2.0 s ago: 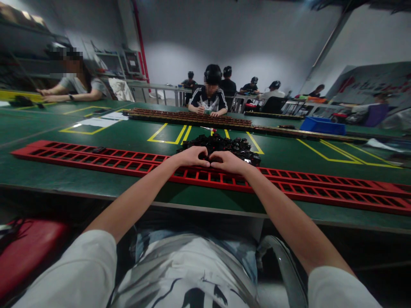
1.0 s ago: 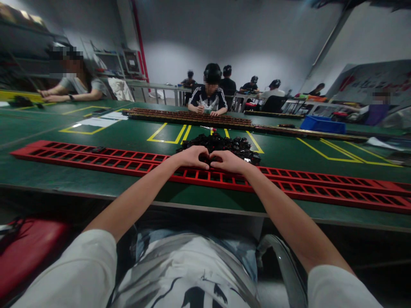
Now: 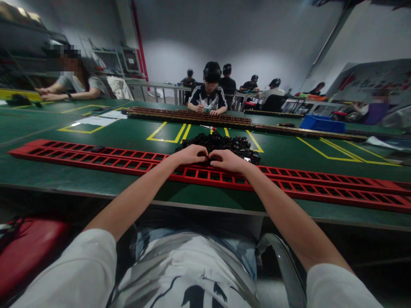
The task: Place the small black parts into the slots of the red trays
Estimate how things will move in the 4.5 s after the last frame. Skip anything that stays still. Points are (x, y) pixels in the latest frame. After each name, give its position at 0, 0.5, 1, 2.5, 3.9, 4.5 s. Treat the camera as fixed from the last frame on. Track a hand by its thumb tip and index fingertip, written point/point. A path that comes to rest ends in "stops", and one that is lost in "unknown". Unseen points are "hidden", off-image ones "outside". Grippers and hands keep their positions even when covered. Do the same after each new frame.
left hand: (205, 159)/(208, 159) (205, 160)/(209, 159) (208, 158)/(207, 160) (213, 161)/(200, 163) (204, 158)/(203, 162) (202, 155)/(208, 153)
right hand: (211, 164)/(208, 160) (212, 164)/(208, 161) (219, 155)/(217, 155) (218, 159)/(212, 155) (225, 155)/(224, 152) (217, 157)/(214, 157)

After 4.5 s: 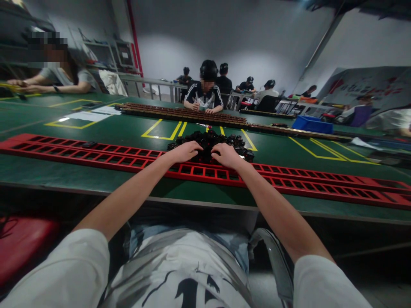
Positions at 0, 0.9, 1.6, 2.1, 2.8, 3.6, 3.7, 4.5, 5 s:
small black plastic part: hidden hidden (205, 148) (207, 152) (207, 153) (204, 157) stops
left hand: (197, 152)/(203, 150) (201, 151)/(204, 153) (201, 150)/(204, 145) (203, 152)/(204, 148) (203, 155)/(205, 153) (199, 157)/(205, 158) (199, 156)/(204, 157) (200, 156)/(202, 159) (198, 155)/(196, 160)
right hand: (212, 154)/(209, 154) (212, 152)/(209, 153) (210, 154)/(206, 145) (211, 155)/(206, 148) (212, 151)/(211, 152) (211, 154)/(208, 148) (211, 153)/(207, 145) (209, 158)/(202, 152) (207, 156)/(200, 150)

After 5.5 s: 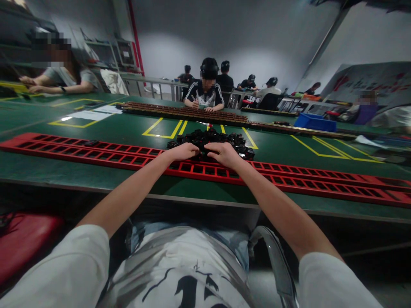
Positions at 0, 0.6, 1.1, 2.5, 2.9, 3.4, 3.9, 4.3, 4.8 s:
left hand: (196, 153)/(197, 158) (196, 155)/(200, 155) (197, 155)/(200, 155) (197, 155)/(201, 155) (197, 155)/(200, 155) (197, 155)/(201, 155) (198, 155)/(201, 155) (196, 152)/(199, 153) (179, 147)/(178, 146)
right hand: (208, 154)/(201, 148) (217, 143)/(212, 143) (215, 150)/(210, 152) (217, 150)/(210, 151) (215, 151)/(212, 153) (217, 152)/(219, 154) (216, 154)/(218, 157) (214, 159)/(217, 161) (212, 156)/(215, 158)

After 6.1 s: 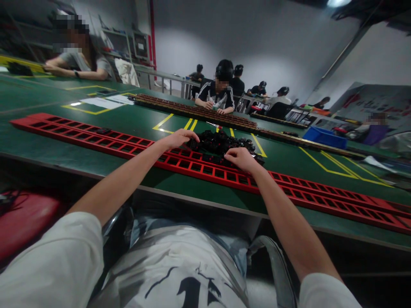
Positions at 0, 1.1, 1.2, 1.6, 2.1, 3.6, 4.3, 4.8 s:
small black plastic part: (193, 144) (197, 149) (197, 150) (197, 150) (197, 150) (196, 152) hidden hidden
left hand: (191, 140)/(198, 142) (198, 157)/(207, 143) (198, 157)/(207, 143) (198, 158)/(208, 147) (197, 158)/(206, 148) (197, 158)/(203, 154) (190, 144)/(196, 143) (193, 143)/(195, 142)

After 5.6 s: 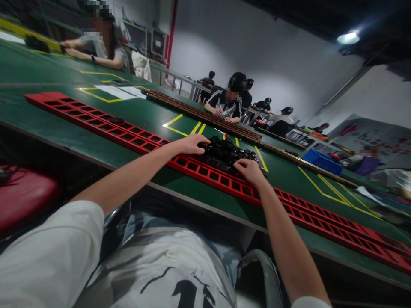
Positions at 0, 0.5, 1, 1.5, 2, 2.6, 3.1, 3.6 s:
left hand: (204, 150)/(210, 143) (207, 156)/(203, 154) (201, 162)/(201, 155) (200, 163)/(201, 154) (207, 154)/(200, 155) (204, 151)/(199, 154) stops

